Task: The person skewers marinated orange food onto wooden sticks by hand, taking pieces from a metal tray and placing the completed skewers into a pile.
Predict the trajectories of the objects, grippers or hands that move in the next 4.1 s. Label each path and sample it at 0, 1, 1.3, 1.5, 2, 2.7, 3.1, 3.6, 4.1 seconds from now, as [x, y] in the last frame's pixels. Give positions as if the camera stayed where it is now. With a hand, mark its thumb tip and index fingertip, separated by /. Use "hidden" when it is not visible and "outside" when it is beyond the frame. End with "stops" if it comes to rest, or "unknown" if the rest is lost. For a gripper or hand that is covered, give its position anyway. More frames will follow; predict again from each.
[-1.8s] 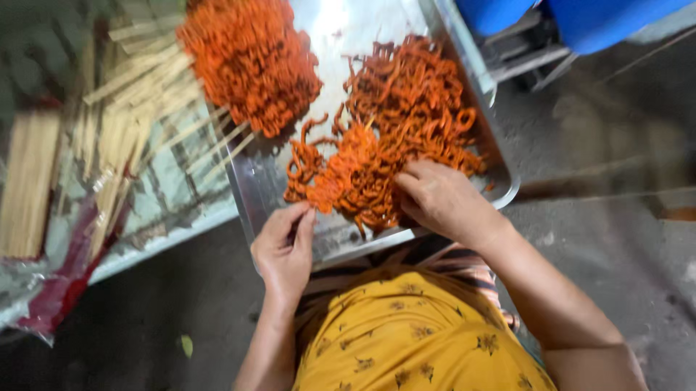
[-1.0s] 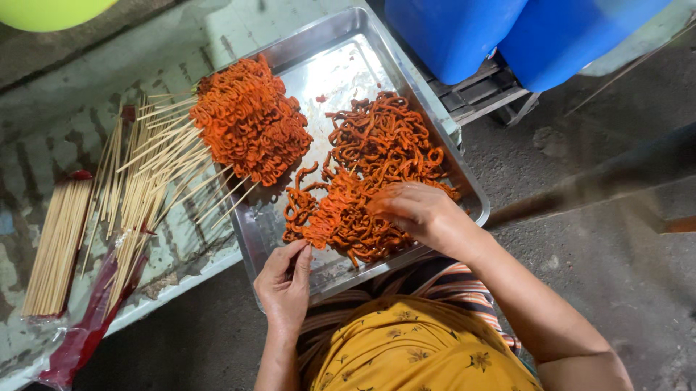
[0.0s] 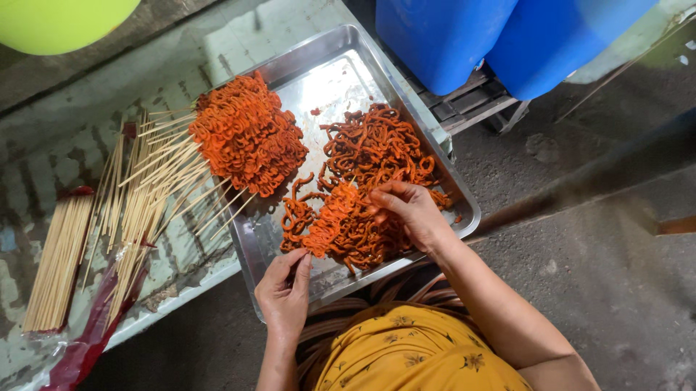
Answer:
wooden skewer threaded with orange food: [329, 220] [345, 222] [344, 221] [341, 216] [338, 212] [337, 221] stops
right hand: [377, 196]/[370, 196] [379, 184]/[372, 175] [380, 176]/[373, 165] [381, 178]/[372, 167] [378, 173]/[372, 164] [366, 185]/[362, 174] [365, 188]/[360, 177] [368, 194]/[357, 174] [371, 183]/[365, 176]

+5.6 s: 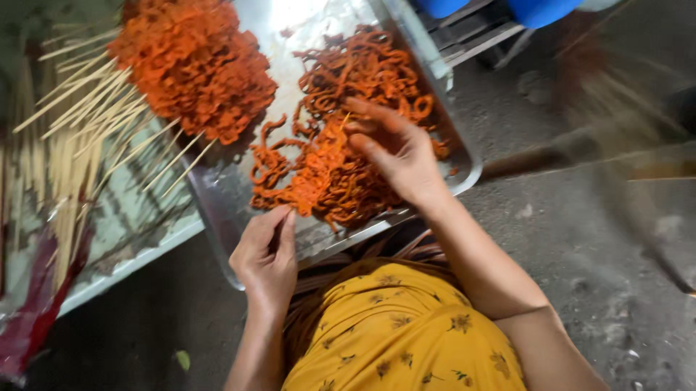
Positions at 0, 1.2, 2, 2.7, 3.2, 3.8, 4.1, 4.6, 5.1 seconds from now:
wooden skewer threaded with orange food: [318, 168] [334, 172] [337, 172] [333, 182] [328, 172] stops
right hand: [353, 142]/[353, 106] [398, 114]/[392, 108] [391, 125]/[385, 116] [388, 136]/[384, 125] [387, 122]/[371, 111] [379, 129]/[374, 118] [381, 129]/[374, 120] [377, 129]/[369, 122] [367, 121]/[360, 113]

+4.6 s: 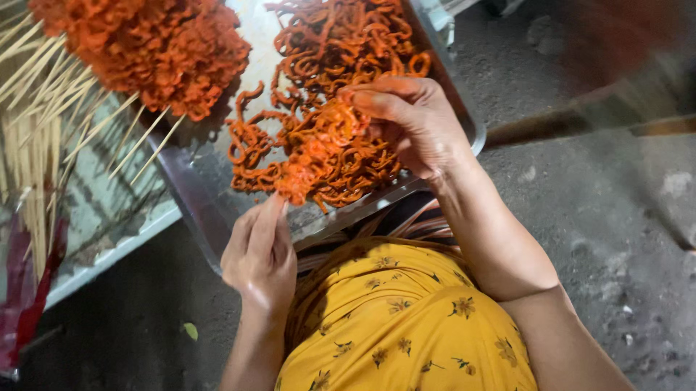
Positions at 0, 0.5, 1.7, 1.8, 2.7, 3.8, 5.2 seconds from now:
left hand: [279, 209]/[274, 197] [286, 204]/[279, 197] [281, 210]/[275, 202] [282, 209]/[276, 201] [257, 218]/[258, 199] [266, 211]/[260, 203] [263, 211]/[255, 204]
right hand: [369, 100]/[359, 92] [357, 92]/[349, 82] [375, 98]/[371, 88] [377, 98]/[373, 88] [380, 124]/[377, 115] [373, 99]/[369, 90] [370, 108]/[357, 79]

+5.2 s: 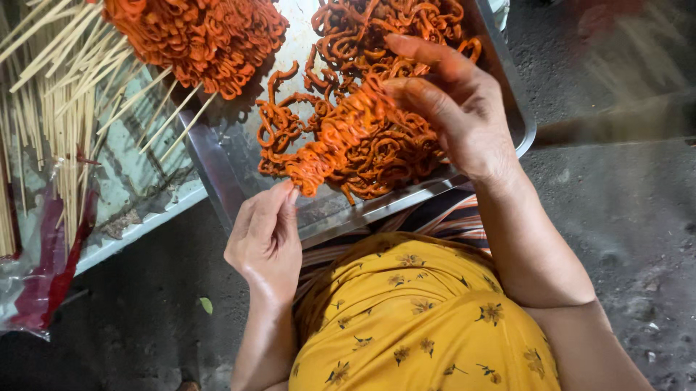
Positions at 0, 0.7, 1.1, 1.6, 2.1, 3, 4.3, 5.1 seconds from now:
wooden skewer threaded with orange food: [339, 135] [334, 132] [331, 130] [325, 130] [338, 133] [322, 127] [319, 131] [340, 135]
right hand: [414, 88]/[402, 56] [397, 110]/[389, 102] [396, 111]/[391, 107] [396, 114]/[389, 111] [420, 109]/[400, 120] [386, 126]/[384, 91] [373, 113]/[351, 113] [396, 85]/[393, 65]

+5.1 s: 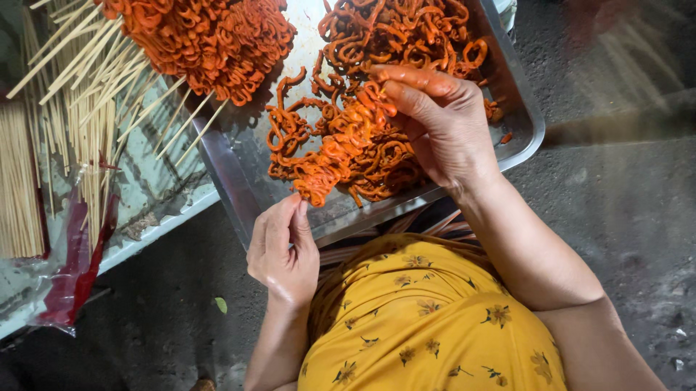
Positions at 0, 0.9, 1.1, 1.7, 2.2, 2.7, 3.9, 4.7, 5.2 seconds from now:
wooden skewer threaded with orange food: [344, 141] [342, 146] [347, 147] [340, 142] [334, 135] [357, 129] [241, 81] [230, 70] [230, 70]
left hand: [300, 200]/[294, 196] [297, 202]/[290, 198] [300, 205]/[292, 200] [302, 195]/[295, 190] [302, 189]/[295, 186] [304, 198]/[297, 187] [195, 137]/[181, 112] [104, 35]/[114, 13] [10, 41]/outside
right hand: [398, 92]/[394, 73] [395, 104]/[394, 87] [405, 102]/[404, 89] [371, 116]/[366, 78] [350, 130]/[334, 78] [336, 156]/[335, 114] [415, 183]/[405, 166] [420, 183]/[413, 166] [427, 178]/[422, 161]

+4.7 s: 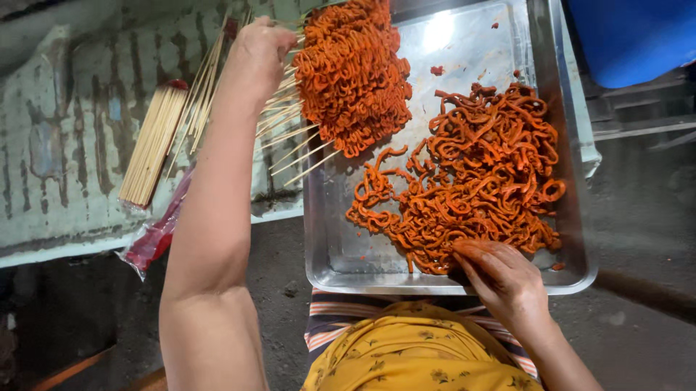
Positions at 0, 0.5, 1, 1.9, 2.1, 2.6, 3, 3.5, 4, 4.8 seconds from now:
small clump of loose orange food strands: [375, 182] [375, 182] [375, 182] [375, 182] [375, 182] [375, 182] [381, 174] [510, 157] [462, 165] hidden
left hand: [276, 49]/[291, 39] [221, 30]/[212, 26] [86, 44]/[65, 44] [362, 352]/[353, 349] [359, 373]/[355, 367] [337, 265]/[338, 259] [354, 213]/[350, 195] [355, 214]/[352, 205] [353, 214]/[350, 207] [227, 192]/[219, 184]
right hand: [457, 256]/[458, 239] [463, 254]/[465, 239] [457, 245]/[460, 231] [459, 244]/[461, 232] [461, 239]/[462, 227] [439, 236]/[444, 215] [390, 209]/[374, 182] [501, 173]/[496, 141] [462, 177]/[469, 155] [459, 234]/[445, 201]

